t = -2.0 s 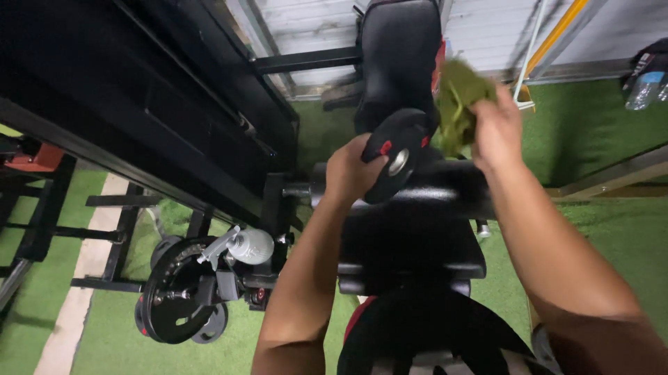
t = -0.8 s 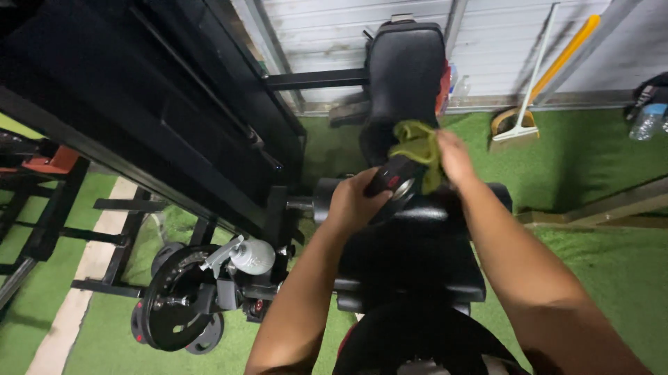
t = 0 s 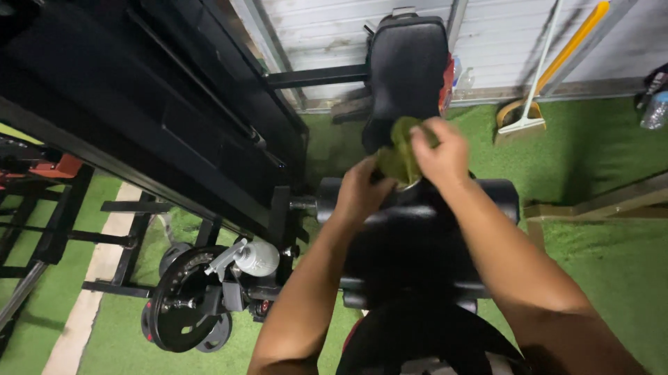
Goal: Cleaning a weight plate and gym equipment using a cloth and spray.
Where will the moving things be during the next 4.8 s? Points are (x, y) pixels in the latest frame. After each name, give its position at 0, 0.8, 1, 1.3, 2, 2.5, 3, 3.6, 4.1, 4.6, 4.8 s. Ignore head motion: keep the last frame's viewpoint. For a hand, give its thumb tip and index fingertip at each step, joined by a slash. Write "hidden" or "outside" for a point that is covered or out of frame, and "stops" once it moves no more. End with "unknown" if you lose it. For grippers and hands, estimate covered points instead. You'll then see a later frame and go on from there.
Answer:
black weight plate with red labels: (405, 175) (399, 175) (401, 174) (401, 171) (251, 312) outside hidden hidden hidden hidden hidden
olive green cloth: (403, 151) (433, 132) (422, 140) (418, 189) (299, 303) outside outside hidden hidden hidden hidden
left hand: (396, 180)/(390, 159) (401, 169)/(384, 156) (404, 180)/(385, 164) (396, 186)/(373, 167) (256, 344)/(229, 346) outside unknown
right hand: (416, 130)/(422, 129) (439, 137)/(438, 129) (429, 141)/(436, 132) (432, 163)/(400, 158) (271, 252)/(245, 279) outside outside unknown

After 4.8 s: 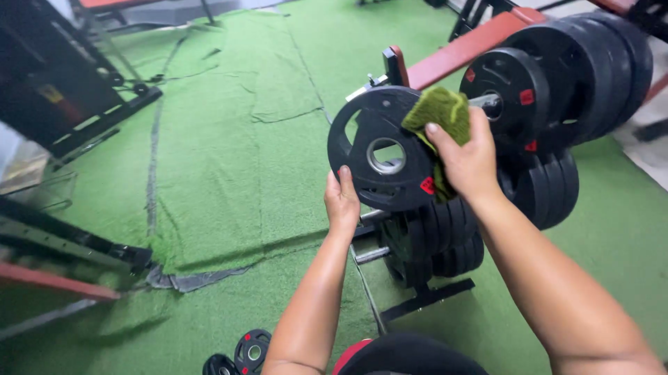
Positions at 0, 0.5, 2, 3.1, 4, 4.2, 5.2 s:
black weight plate with red labels: (386, 152) (350, 144) (400, 54) (393, 38) hidden hidden hidden
olive green cloth: (439, 123) (373, 105) (378, 130) (440, 131) outside outside outside
left hand: (345, 168)/(348, 165) (329, 164)/(337, 165) (423, 73)/(388, 26) (432, 135)/(438, 108) outside outside outside
right hand: (430, 128)/(445, 113) (366, 124)/(390, 101) (391, 138)/(383, 124) (430, 132)/(445, 108) outside outside outside

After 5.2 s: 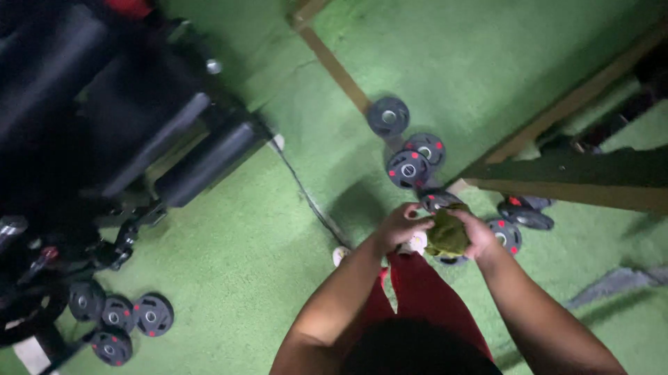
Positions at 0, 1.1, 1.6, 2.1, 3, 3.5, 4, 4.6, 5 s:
olive green cloth: (447, 232) (431, 167) hidden hidden (392, 124) (146, 157) outside outside outside
black weight plate with red labels: (408, 170) (408, 170) (391, 135) (376, 126) (331, 150) (96, 220) outside outside outside
left hand: (430, 222)/(422, 208) (387, 139)/(380, 131) (363, 125)/(359, 127) (352, 123)/(348, 126) (284, 166)/(292, 173) (62, 269)/(80, 266) outside outside outside
right hand: (451, 208)/(436, 212) (430, 144)/(431, 144) unknown

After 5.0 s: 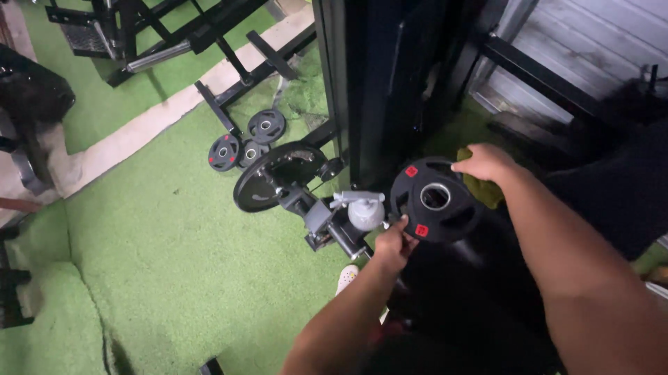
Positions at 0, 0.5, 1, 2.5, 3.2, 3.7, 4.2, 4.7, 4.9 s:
olive green cloth: (479, 180) (480, 176) (411, 189) (467, 184) (465, 183) (388, 172) (454, 188) (392, 163) (367, 192)
black weight plate with red labels: (435, 198) (439, 197) (449, 210) (433, 204) (423, 203) (430, 200) (420, 199) (410, 202) (408, 200)
left hand: (405, 217)/(404, 226) (405, 216)/(405, 220) (402, 237)/(417, 235) (397, 224)/(403, 223) (427, 251)/(401, 217) (425, 246)/(422, 205) (421, 246)/(419, 206) (399, 257)/(408, 234) (395, 273)/(404, 262)
right hand: (455, 168)/(470, 152) (456, 154)/(479, 136) (418, 217)/(414, 189) (482, 202)/(467, 188) (483, 202)/(473, 179) (398, 183)/(391, 165) (464, 209)/(462, 189) (397, 180)/(393, 164) (383, 210)/(370, 198)

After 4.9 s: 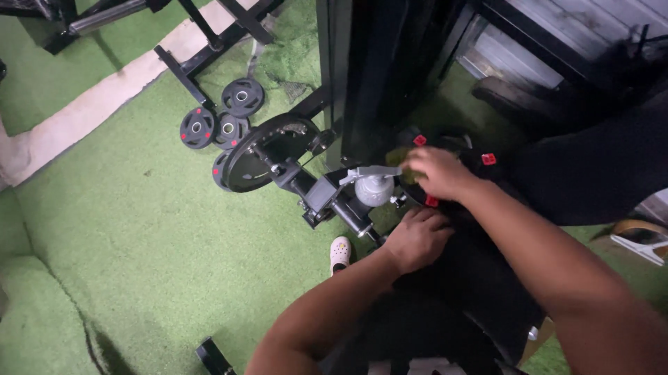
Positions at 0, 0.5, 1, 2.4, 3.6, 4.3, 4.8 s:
olive green cloth: (401, 161) (476, 190) (482, 178) (411, 164) (458, 140) (446, 204) (471, 188)
left hand: (441, 245)/(449, 233) (437, 242)/(442, 225) (442, 235)/(445, 197) (440, 218)/(450, 201) (438, 221)/(450, 202) (448, 242)/(455, 223) (439, 228)/(447, 195)
right hand: (419, 179)/(405, 167) (496, 204)/(476, 192) (506, 191)/(481, 180) (432, 177)/(410, 170) (464, 149)/(456, 135) (464, 217)/(450, 208) (493, 197)/(473, 190)

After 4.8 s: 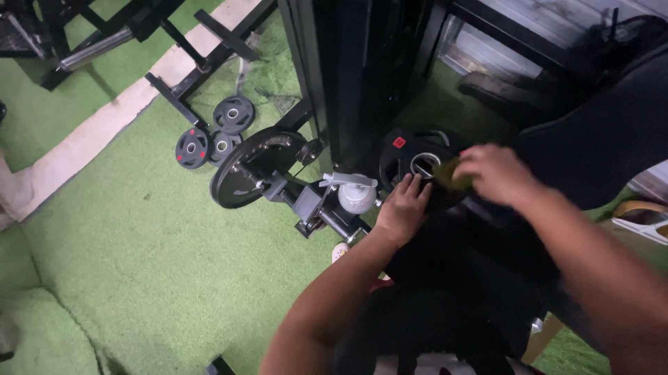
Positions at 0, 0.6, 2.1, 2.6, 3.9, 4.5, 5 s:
olive green cloth: (452, 174) (430, 124) (638, 267) (616, 254) (511, 237) (517, 234) (551, 229)
black weight plate with red labels: (425, 167) (423, 164) (569, 185) (579, 226) (535, 223) (533, 217) (522, 232)
left hand: (425, 216)/(429, 183) (425, 213)/(428, 182) (553, 200)/(568, 157) (567, 198)/(561, 193) (515, 202)/(493, 206) (512, 200)/(488, 200) (495, 221)/(472, 220)
right hand: (473, 181)/(454, 176) (441, 138)/(426, 130) (644, 281)/(662, 257) (591, 274)/(619, 255) (507, 265)/(508, 245) (518, 260)/(520, 237) (551, 246)/(565, 217)

